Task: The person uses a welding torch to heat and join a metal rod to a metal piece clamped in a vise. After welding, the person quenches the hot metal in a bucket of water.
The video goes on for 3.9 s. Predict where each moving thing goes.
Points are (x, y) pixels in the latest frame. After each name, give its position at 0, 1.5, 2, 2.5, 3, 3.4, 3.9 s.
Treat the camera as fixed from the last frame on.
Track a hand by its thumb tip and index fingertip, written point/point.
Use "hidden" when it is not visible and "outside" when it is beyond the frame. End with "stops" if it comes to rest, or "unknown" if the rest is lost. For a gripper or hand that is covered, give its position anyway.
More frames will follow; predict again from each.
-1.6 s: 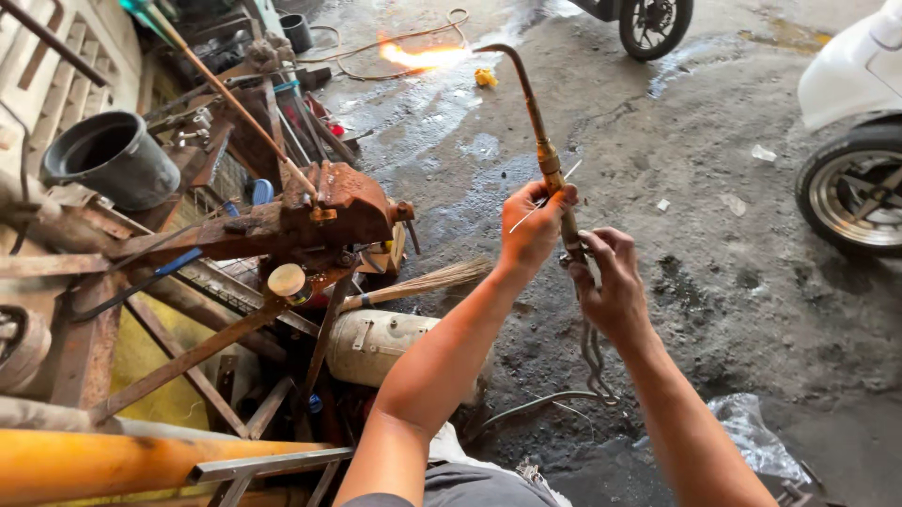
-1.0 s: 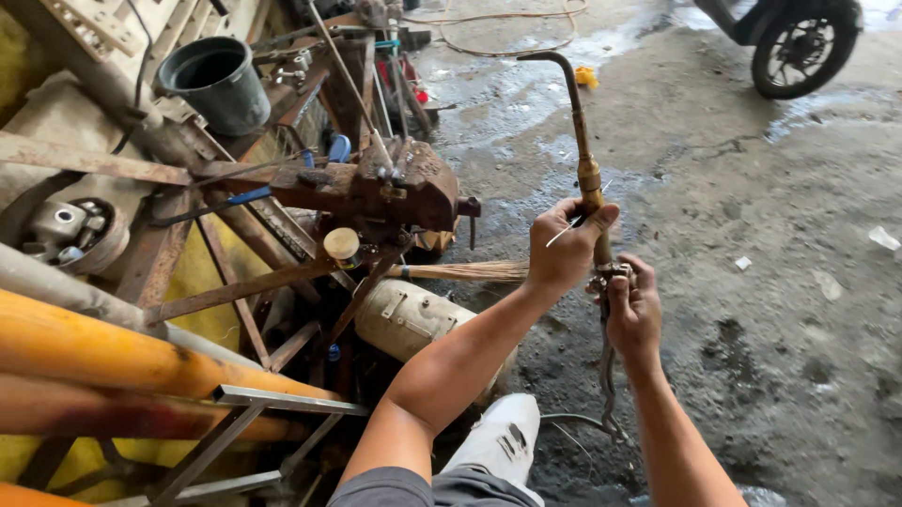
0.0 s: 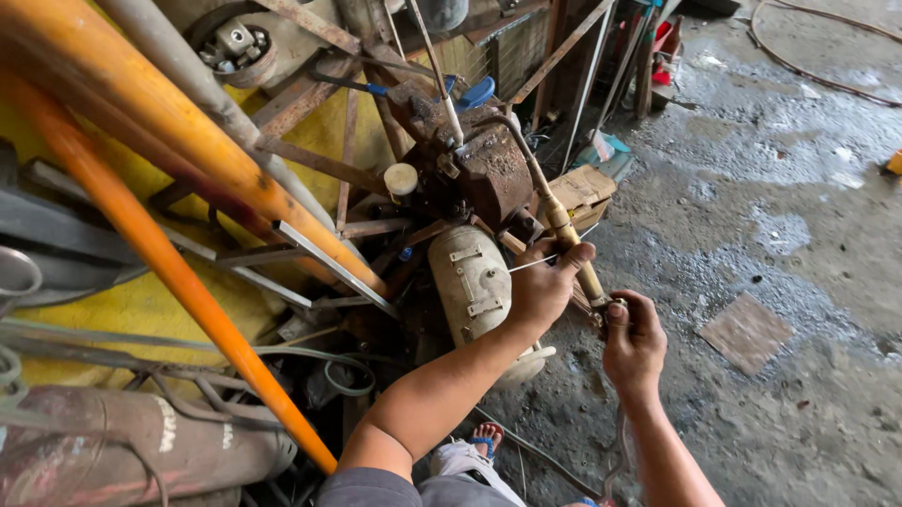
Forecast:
brass welding torch with hoses: (558, 218) (582, 52) (506, 86) (453, 114) (456, 110) (480, 80) (471, 93)
thin filler rod: (545, 259) (574, 86) (498, 119) (485, 104) (483, 86) (532, 39) outside
left hand: (593, 248)/(583, 257) (626, 53)/(618, 68) (508, 100)/(502, 106) (500, 82)/(499, 103) (513, 72)/(505, 94) (527, 34)/(528, 58) (527, 135)/(515, 146)
right hand: (616, 305)/(615, 297) (669, 92)/(660, 88) (543, 69)/(542, 77) (470, 99)/(469, 100) (485, 97)/(468, 80) (543, 47)/(536, 45) (506, 17)/(511, 9)

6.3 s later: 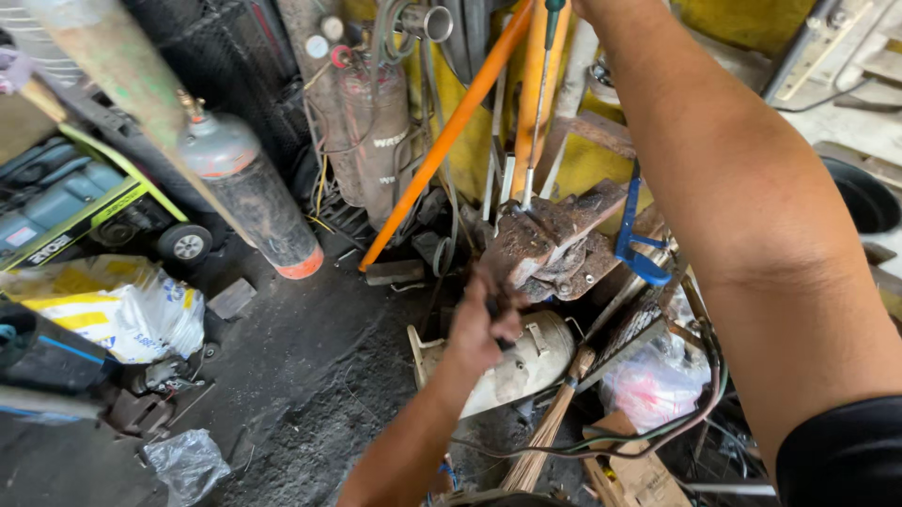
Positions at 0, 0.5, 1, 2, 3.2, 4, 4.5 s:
long screwdriver with teal handle: hidden hidden (586, 83) (609, 227) hidden hidden hidden
bent metal pipe fitting: (527, 190) (527, 190) (514, 190) (450, 135) hidden hidden hidden
vise handle bar: (495, 317) (454, 263) (501, 333) (484, 318) hidden hidden hidden
left hand: (477, 270)/(513, 285) (440, 230)/(447, 228) (500, 341)/(524, 353) (681, 283)/(680, 274) unknown

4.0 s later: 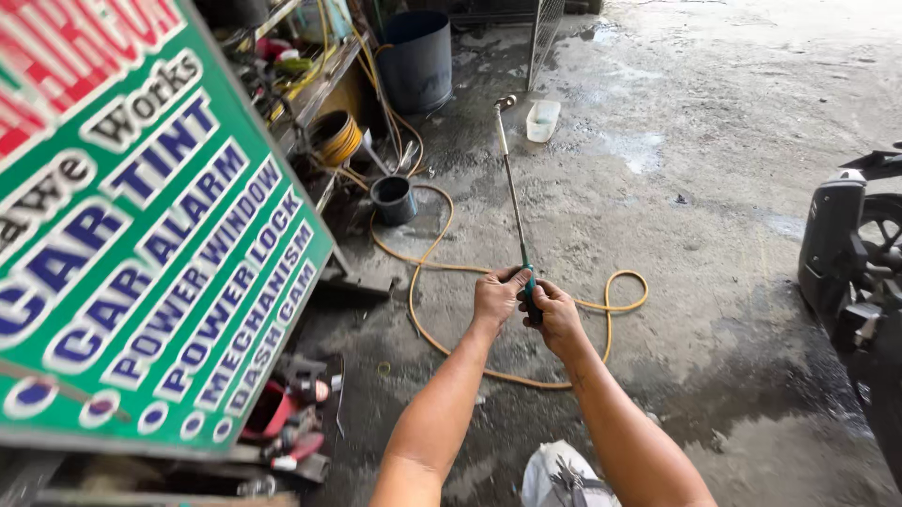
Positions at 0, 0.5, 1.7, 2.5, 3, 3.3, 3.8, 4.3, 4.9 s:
long screwdriver with teal handle: (516, 218) (506, 105) outside outside outside outside outside outside outside
bent metal pipe fitting: (500, 124) (485, 62) outside outside outside outside outside outside (367, 18)
gray metal door with mesh bottom: (544, 35) (544, 35) (544, 35) outside outside outside outside outside hidden
left hand: (528, 270)/(531, 272) (506, 150)/(505, 148) outside outside outside outside outside outside (433, 22)/(432, 25)
right hand: (535, 283)/(524, 280) (523, 152)/(515, 151) outside outside outside outside outside outside outside

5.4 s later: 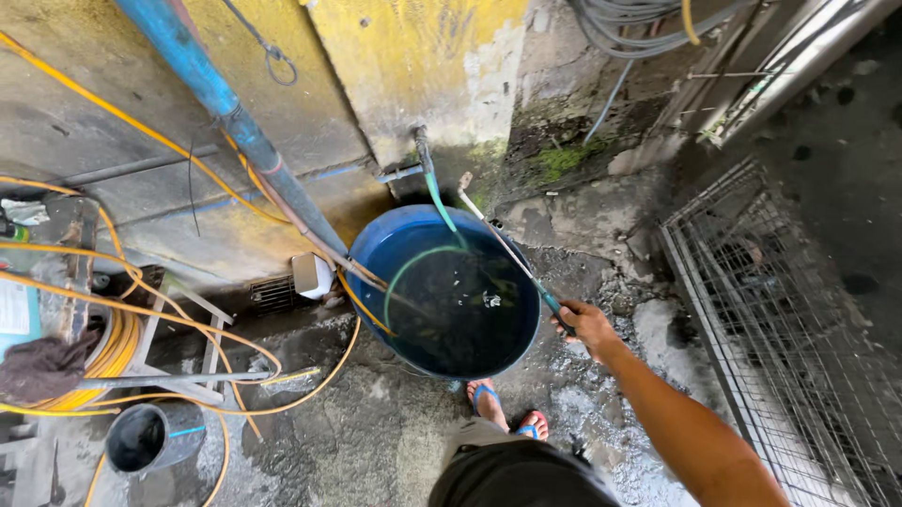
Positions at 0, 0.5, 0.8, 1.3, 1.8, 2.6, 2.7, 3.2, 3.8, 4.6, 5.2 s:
long screwdriver with teal handle: (514, 258) (490, 247) (484, 257) (450, 270) (429, 274) (439, 291) (443, 295) (462, 309) (444, 299) (456, 307) (467, 326)
bent metal pipe fitting: (467, 199) (431, 209) (418, 234) (408, 264) (384, 272) (392, 279) (395, 285) (407, 315) (396, 305) (411, 318) (423, 344)
left hand: (438, 470)/(436, 466) (489, 489)/(486, 484) (530, 478)/(526, 473) (518, 456)/(511, 453) (415, 344)/(405, 337) (414, 330)/(407, 338) (415, 329)/(410, 338) (392, 339)/(399, 350) (366, 304)/(376, 300) (389, 325)/(398, 333) (403, 337)/(407, 341)
right hand: (560, 306)/(553, 302) (541, 279)/(536, 279) (527, 268)/(522, 270) (479, 272)/(481, 276) (453, 274)/(453, 266) (466, 301)/(464, 299) (468, 304)/(466, 300) (488, 309)/(480, 305) (479, 299)/(468, 293) (485, 305)/(481, 296) (485, 313)/(505, 316)

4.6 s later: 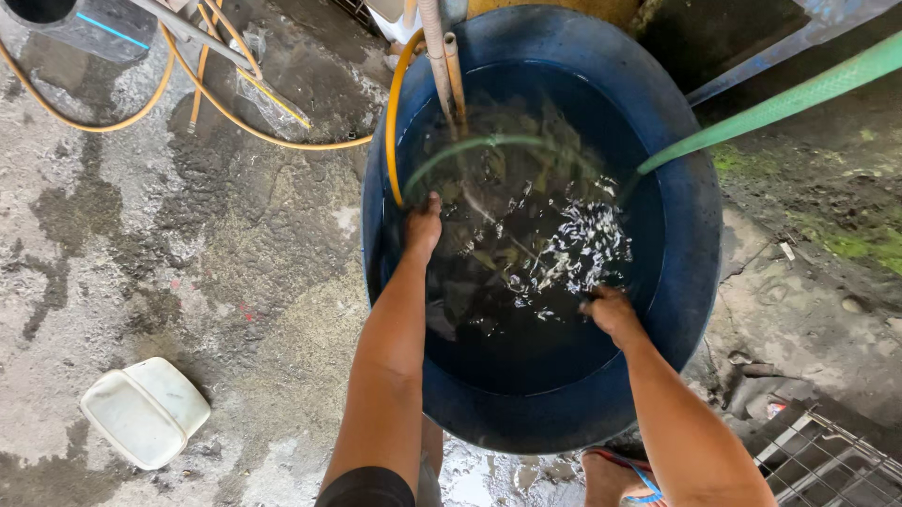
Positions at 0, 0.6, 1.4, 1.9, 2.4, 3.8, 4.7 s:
long screwdriver with teal handle: (533, 256) (518, 287) (524, 287) (531, 283) (518, 301) (565, 300) (576, 267)
bent metal pipe fitting: (469, 203) (448, 245) (455, 259) (458, 253) (450, 260) (477, 293) (486, 251)
left hand: (436, 182)/(437, 198) (438, 206)/(440, 211) (441, 197)/(433, 216) (428, 199)/(423, 210) (437, 200)/(437, 211) (481, 282)/(465, 282) (509, 229)/(494, 226)
right hand: (567, 297)/(576, 276) (556, 310)/(572, 340) (576, 319)/(590, 305) (577, 308)/(588, 294) (551, 336)/(571, 340) (575, 330)/(593, 335) (564, 269)/(581, 254)

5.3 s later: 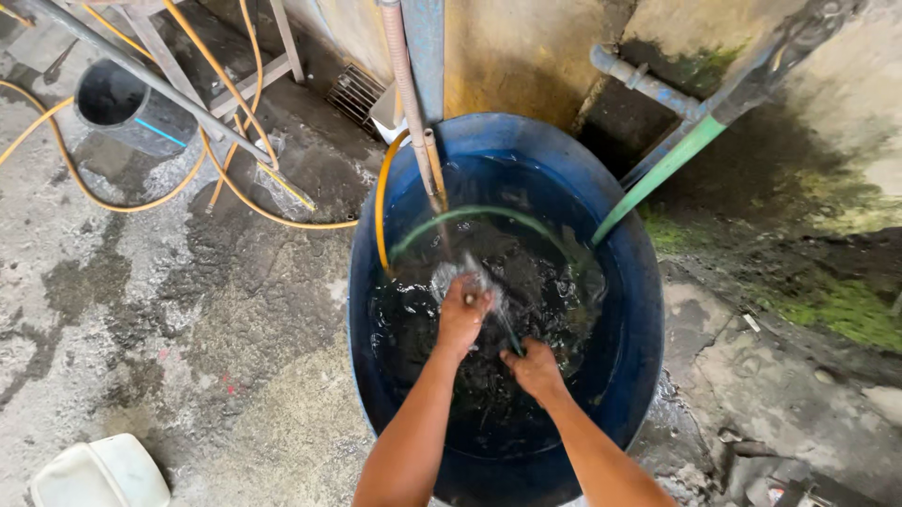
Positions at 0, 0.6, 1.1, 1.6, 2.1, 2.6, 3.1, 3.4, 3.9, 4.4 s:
long screwdriver with teal handle: (507, 330) (533, 311) (536, 281) (533, 283) (513, 290) (535, 258) (526, 347) (524, 309) outside hidden
bent metal pipe fitting: (471, 282) (454, 306) (488, 267) (457, 302) (463, 290) (491, 272) (477, 265) (469, 261) (320, 214) hidden
left hand: (491, 297)/(481, 277) (471, 331)/(451, 307) (507, 302)/(502, 287) (475, 306)/(471, 319) (483, 297)/(477, 305) (490, 283)/(482, 285) (467, 377)/(455, 375) (489, 280)/(480, 280) (309, 292)/(306, 234) unknown
right hand: (500, 348)/(512, 350) (535, 345)/(550, 346) (512, 349)/(519, 333) (539, 351)/(542, 342) (499, 358)/(503, 343) (513, 335)/(518, 320) (520, 401)/(525, 393) (511, 366)/(517, 356) (375, 227)/(378, 170) unknown

